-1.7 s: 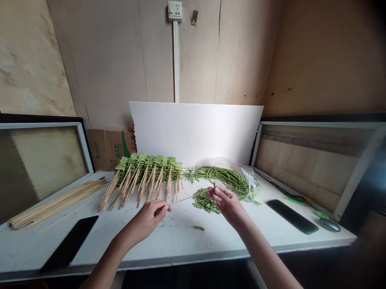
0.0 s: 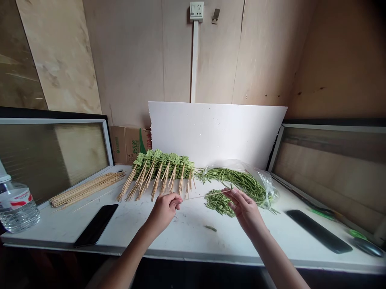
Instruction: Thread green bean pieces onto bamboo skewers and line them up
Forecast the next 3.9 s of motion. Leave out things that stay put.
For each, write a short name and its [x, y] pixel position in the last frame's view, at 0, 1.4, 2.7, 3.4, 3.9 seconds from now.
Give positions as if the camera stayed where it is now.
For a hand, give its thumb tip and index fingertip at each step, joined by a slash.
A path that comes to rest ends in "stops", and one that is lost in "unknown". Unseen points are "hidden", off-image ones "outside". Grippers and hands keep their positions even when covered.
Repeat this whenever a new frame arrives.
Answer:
thin bamboo skewer: [200, 196] [206, 205] [198, 194] [200, 200] [200, 201]
green bean piece: [231, 189] [218, 201] [204, 193] [206, 198] [205, 198]
green bean piece: [210, 228] [210, 228] hidden [229, 193] [229, 193]
left hand: [180, 198]/[182, 205] [183, 217]/[185, 221] [179, 201]/[179, 210] [179, 205]/[180, 213] [178, 205]/[179, 214]
right hand: [233, 190]/[231, 189] [219, 201]/[217, 200] [217, 208]/[216, 209] [232, 193]/[226, 195] [232, 194]/[227, 194]

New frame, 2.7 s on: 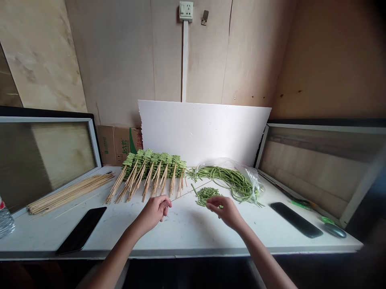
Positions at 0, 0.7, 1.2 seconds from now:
right hand: [206, 204]/[206, 205] [220, 189]/[215, 191] [220, 190]/[216, 191]

